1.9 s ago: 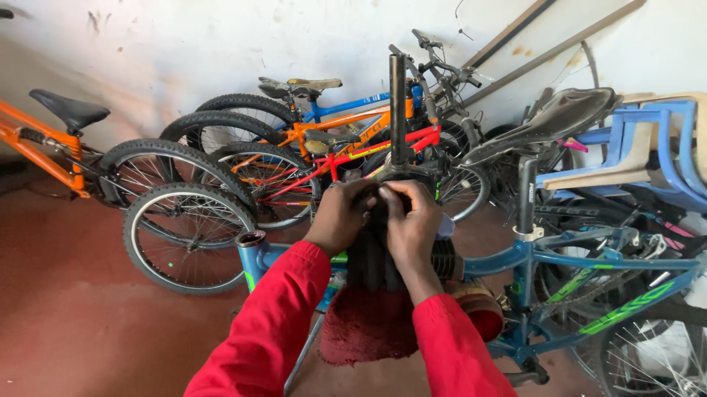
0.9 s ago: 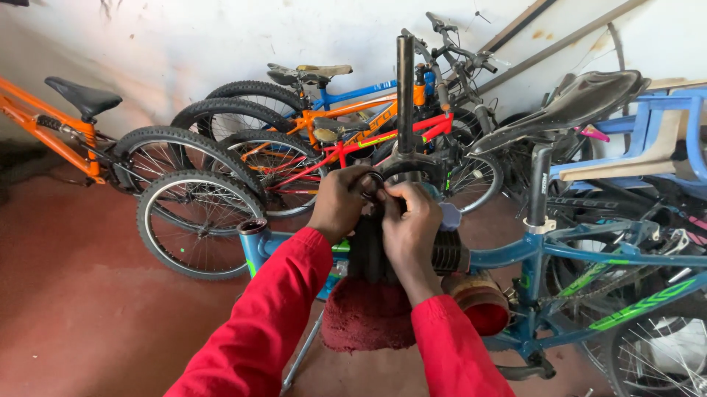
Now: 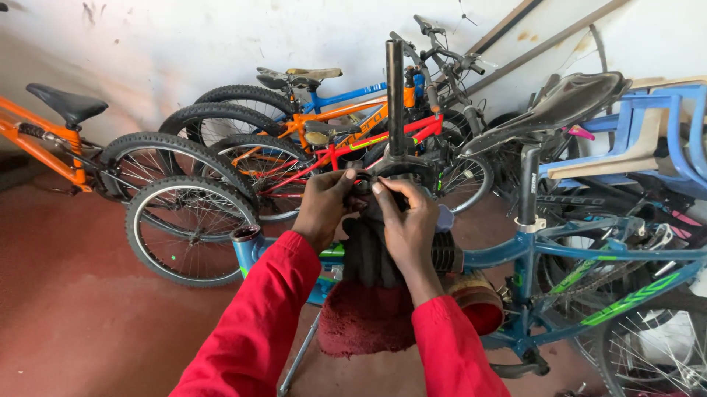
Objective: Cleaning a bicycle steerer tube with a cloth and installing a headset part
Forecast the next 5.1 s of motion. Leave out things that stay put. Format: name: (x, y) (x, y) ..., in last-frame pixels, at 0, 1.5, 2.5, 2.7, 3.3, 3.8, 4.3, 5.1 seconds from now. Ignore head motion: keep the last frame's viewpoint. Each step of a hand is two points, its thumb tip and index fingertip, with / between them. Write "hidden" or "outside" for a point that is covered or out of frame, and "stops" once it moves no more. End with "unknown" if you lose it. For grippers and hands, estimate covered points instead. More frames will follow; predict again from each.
black headset ring: (361, 183) (368, 192) (368, 204) (367, 205) (360, 174) (369, 182) (361, 173) (352, 173)
left hand: (358, 171)/(362, 173) (370, 186)/(375, 178) (373, 195)/(383, 184) (372, 201)/(383, 191) (349, 167)/(360, 164) (372, 189)/(364, 166) (368, 181)/(363, 162) (352, 168)/(356, 162)
right hand: (374, 184)/(379, 183) (379, 187)/(385, 183) (375, 192)/(379, 188) (374, 194)/(378, 188) (389, 187)/(399, 167) (395, 178)/(400, 165) (408, 183)/(404, 172) (399, 167)/(408, 174)

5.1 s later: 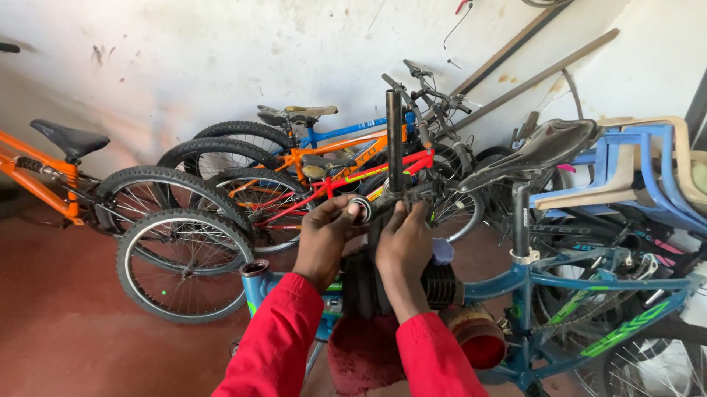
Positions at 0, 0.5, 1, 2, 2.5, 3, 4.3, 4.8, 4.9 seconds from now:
dirty black and maroon cloth: (368, 309) (369, 313) (376, 305) (383, 283) (368, 289) (361, 301) (362, 320) (365, 306) (367, 305)
black headset ring: (358, 210) (378, 217) (385, 229) (403, 211) (378, 216) (355, 220) hidden (345, 218) (346, 214)
left hand: (359, 205)/(362, 200) (386, 236)/(387, 228) (381, 241)/(389, 217) (378, 216)/(380, 230) (384, 217)/(390, 223) (349, 201)/(351, 222) (376, 206)/(378, 225) (318, 189)/(374, 203) (312, 188)/(374, 207)
right hand: (401, 203)/(409, 210) (391, 224)/(393, 202) (399, 221)/(401, 228) (402, 208)/(397, 196) (381, 223)/(372, 206) (358, 244)/(358, 230) (372, 212)/(379, 211) (379, 229)/(391, 221) (382, 223)/(390, 218)

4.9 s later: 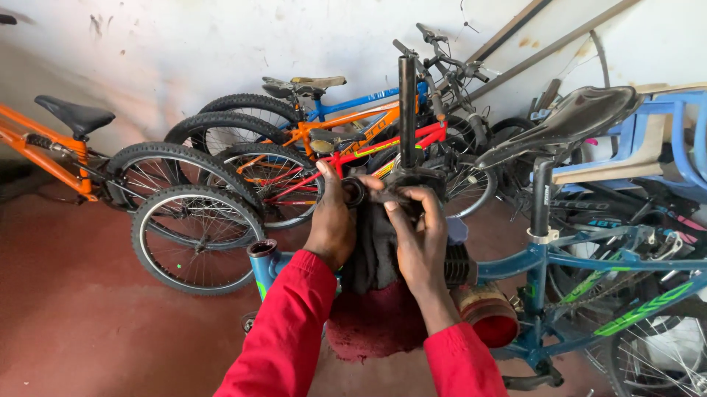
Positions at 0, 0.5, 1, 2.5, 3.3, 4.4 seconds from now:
dirty black and maroon cloth: (374, 285) (359, 286) (369, 281) (368, 296) (369, 300) (379, 300)
black headset ring: (352, 192) (349, 193) (346, 194) hidden hidden (375, 195)
left hand: (317, 164)/(382, 184) (352, 167)/(370, 183) (318, 168)/(359, 185) (385, 207)/(390, 190) (380, 212)/(387, 197) (381, 200)/(377, 187)
right hand: (391, 201)/(399, 196) (375, 186)/(385, 188) (384, 194)/(390, 189) (381, 200)/(391, 201) (388, 206)/(392, 207) (384, 191)/(390, 185)

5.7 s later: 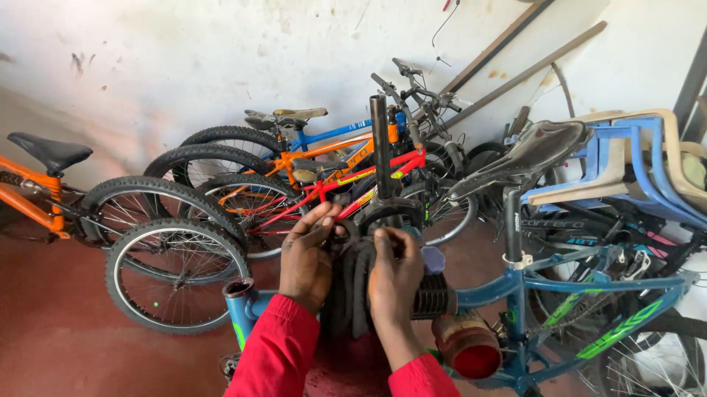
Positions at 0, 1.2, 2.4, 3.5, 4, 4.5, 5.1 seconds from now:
dirty black and maroon cloth: (353, 318) (345, 294) stops
thin metal headset bearing ring: (386, 201) (389, 198) (385, 190) (381, 125) (377, 96) (394, 99) (343, 204)
left hand: (333, 221)/(331, 204) (330, 220)/(339, 205) (334, 216)/(344, 208) (332, 212)/(345, 208) (331, 210)/(344, 207) (330, 206)/(344, 205) (342, 205)/(347, 203)
right hand: (385, 231)/(386, 228) (380, 203)/(389, 186) (373, 201)/(382, 178) (370, 133)/(376, 112) (371, 105)/(374, 85) (398, 98)/(395, 94) (352, 201)/(351, 195)

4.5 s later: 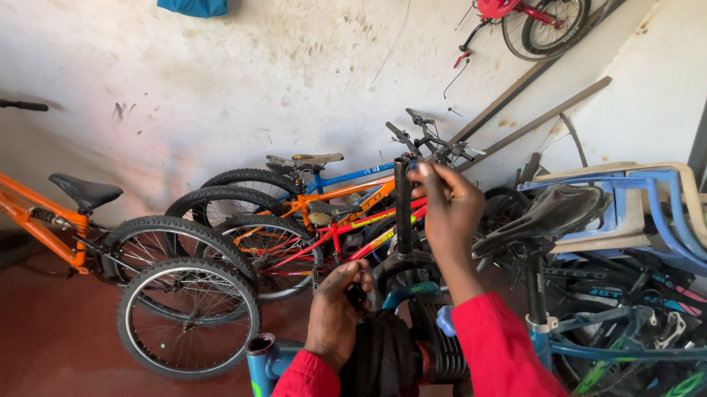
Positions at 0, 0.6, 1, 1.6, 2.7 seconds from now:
dirty black and maroon cloth: (382, 360) (382, 360) (382, 360) outside (375, 393)
thin metal headset bearing ring: (419, 168) (368, 263) (363, 268) (369, 275) hidden
left hand: (355, 265)/(367, 264) (366, 264)/(370, 261) (365, 271)/(371, 267) (367, 272)/(370, 270) (380, 283)/(383, 283)
right hand: (423, 168)/(420, 163) (377, 262)/(375, 256) (391, 273)/(387, 273) (397, 282)/(401, 281) (394, 269)/(389, 282)

